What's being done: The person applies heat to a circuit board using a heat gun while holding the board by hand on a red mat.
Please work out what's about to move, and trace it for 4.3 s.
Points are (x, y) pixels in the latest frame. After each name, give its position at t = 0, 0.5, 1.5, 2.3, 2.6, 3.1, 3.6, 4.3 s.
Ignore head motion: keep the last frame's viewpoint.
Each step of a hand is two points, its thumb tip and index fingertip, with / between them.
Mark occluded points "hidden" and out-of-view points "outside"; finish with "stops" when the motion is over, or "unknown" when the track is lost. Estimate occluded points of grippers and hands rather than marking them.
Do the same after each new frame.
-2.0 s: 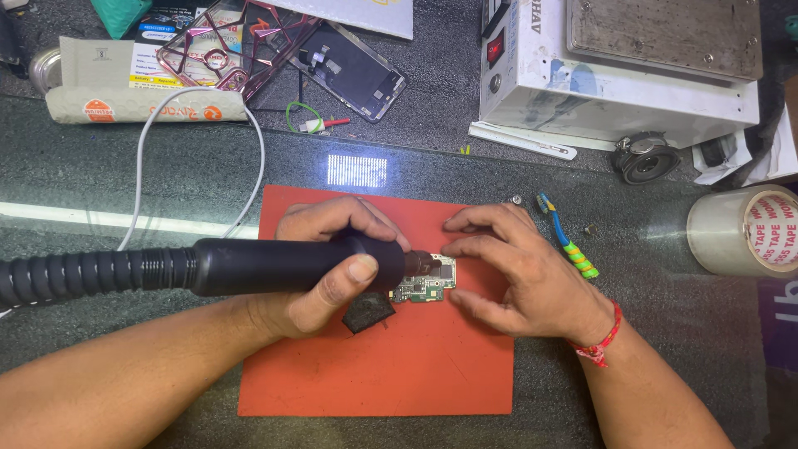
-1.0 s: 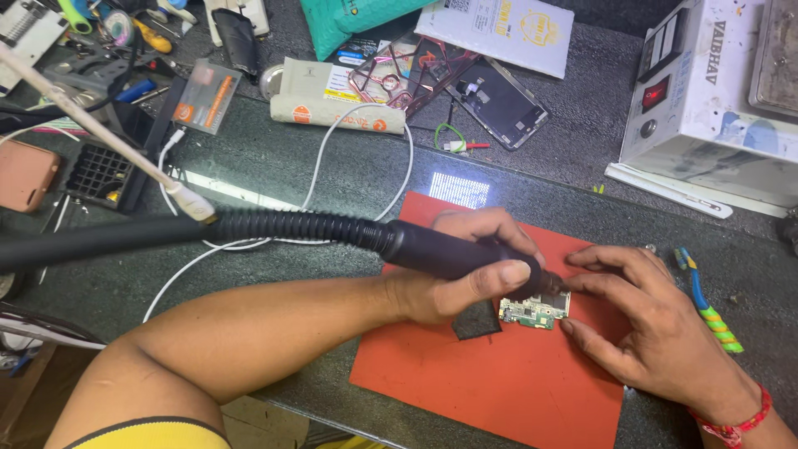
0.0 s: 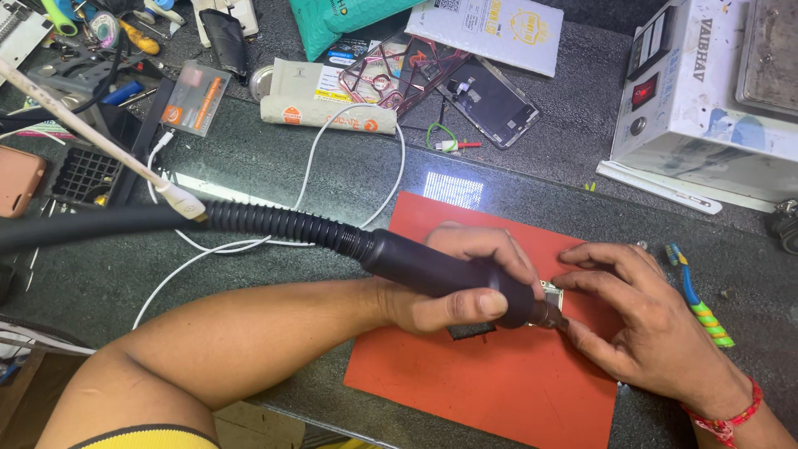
black heat gun with hose: (451, 278) (448, 258) (445, 277) (448, 271) (447, 276) (442, 268) (442, 267) (444, 285)
small green circuit board: (546, 301) (532, 307) (538, 303) (541, 301) (540, 299) (531, 306) (529, 307) (544, 303)
left hand: (497, 299)/(514, 284) (498, 272)/(512, 269) (496, 297)/(510, 279) (502, 295)/(514, 276) (500, 308)/(509, 288) (499, 288)/(510, 268) (501, 283)/(509, 260) (502, 313)/(510, 286)

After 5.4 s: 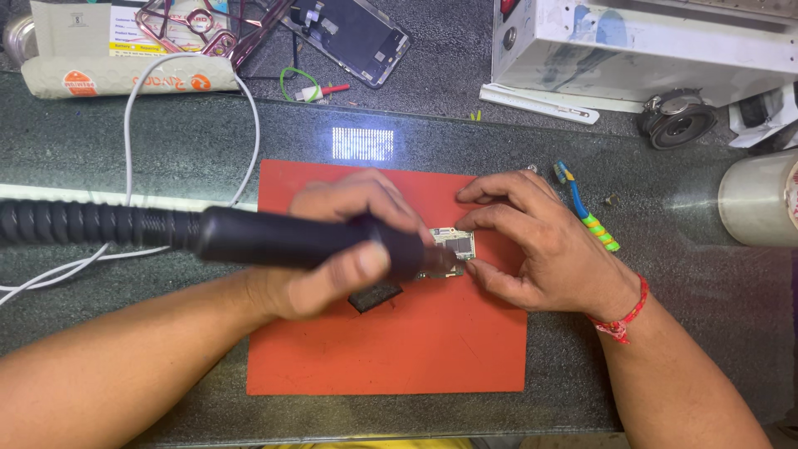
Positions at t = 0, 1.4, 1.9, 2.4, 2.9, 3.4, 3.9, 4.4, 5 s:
black heat gun with hose: (314, 244) (315, 235) (317, 250) (326, 260) (318, 239) (317, 238) (324, 249) (326, 246) (322, 242)
left hand: (383, 260)/(396, 237) (382, 237)/(398, 220) (377, 275)/(400, 232) (391, 280)/(410, 243) (384, 255)/(404, 227) (382, 249)/(401, 216) (392, 269)/(404, 232) (396, 258)/(402, 223) (390, 254)/(401, 220)

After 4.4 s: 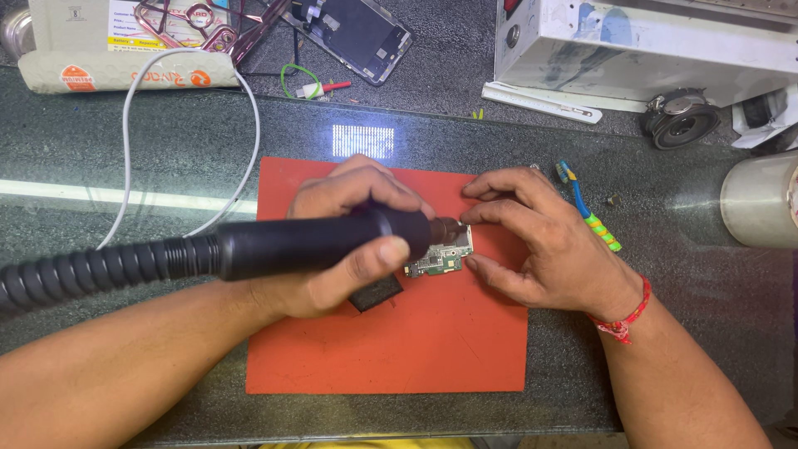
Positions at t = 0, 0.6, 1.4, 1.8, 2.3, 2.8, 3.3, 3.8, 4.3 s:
left hand: (398, 256)/(404, 220) (393, 252)/(404, 217) (390, 246)/(401, 213) (395, 278)/(410, 233) (396, 276)/(408, 232) (393, 267)/(405, 230) (389, 251)/(401, 217) (390, 245)/(401, 214) (396, 264)/(402, 224)

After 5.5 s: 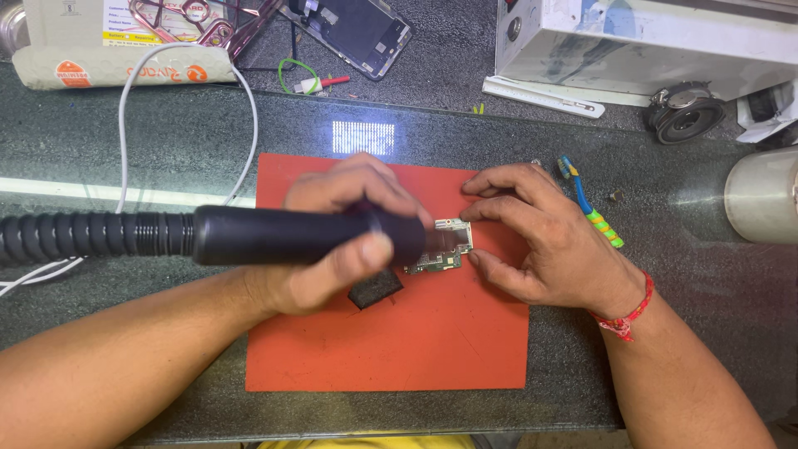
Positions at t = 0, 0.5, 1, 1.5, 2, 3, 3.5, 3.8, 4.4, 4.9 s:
black heat gun with hose: (314, 238) (320, 244) (319, 256) (324, 265) (320, 259) (317, 238) (317, 247) (316, 243) (318, 245) (314, 238)
small green circuit board: (440, 248) (445, 253) (453, 253) (456, 250) (454, 243) (449, 249) stops
left hand: (384, 251)/(395, 226) (393, 254)/(400, 212) (390, 279)/(400, 234) (394, 292)/(406, 245) (391, 278)/(401, 234) (390, 250)/(400, 214) (390, 264)/(400, 223) (388, 255)/(401, 219) (383, 268)/(396, 232) (388, 250)/(400, 218)
right hand: (475, 259)/(467, 218) (477, 264)/(474, 223) (463, 289)/(475, 229) (463, 294)/(476, 231) (462, 285)/(470, 222) stops

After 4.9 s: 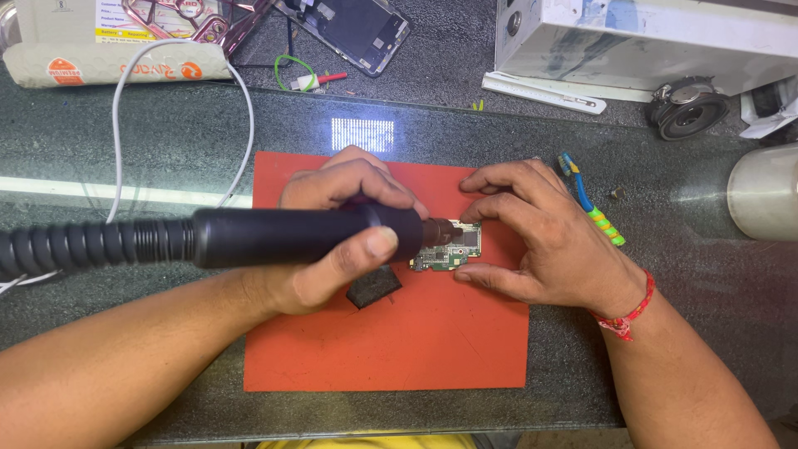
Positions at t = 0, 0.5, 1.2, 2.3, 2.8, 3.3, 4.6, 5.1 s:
black heat gun with hose: (312, 236) (320, 249) (316, 249) (318, 258) (317, 244) (316, 240) (315, 242) (319, 253)
left hand: (387, 248)/(399, 215) (397, 268)/(401, 222) (388, 271)/(404, 228) (392, 284)/(406, 236) (390, 262)/(399, 229) (390, 252)/(399, 216) (393, 262)/(401, 221) (390, 272)/(404, 225)

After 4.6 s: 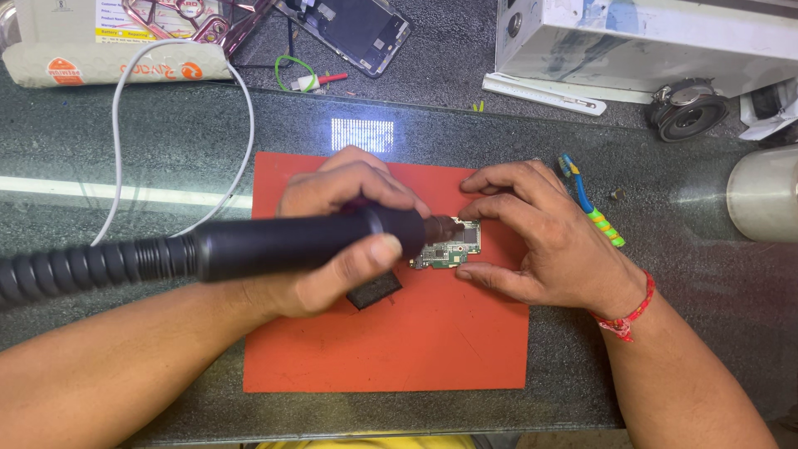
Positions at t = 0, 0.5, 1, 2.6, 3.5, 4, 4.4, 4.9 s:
black heat gun with hose: (315, 243) (319, 254) (316, 257) (318, 249) (316, 251) (318, 258) (325, 259) (324, 253)
left hand: (393, 263)/(400, 221) (390, 273)/(403, 226) (392, 264)/(399, 222) (396, 260)/(401, 215) (392, 261)/(400, 220) (393, 276)/(399, 228) (400, 282)/(406, 228) (403, 266)/(406, 216)

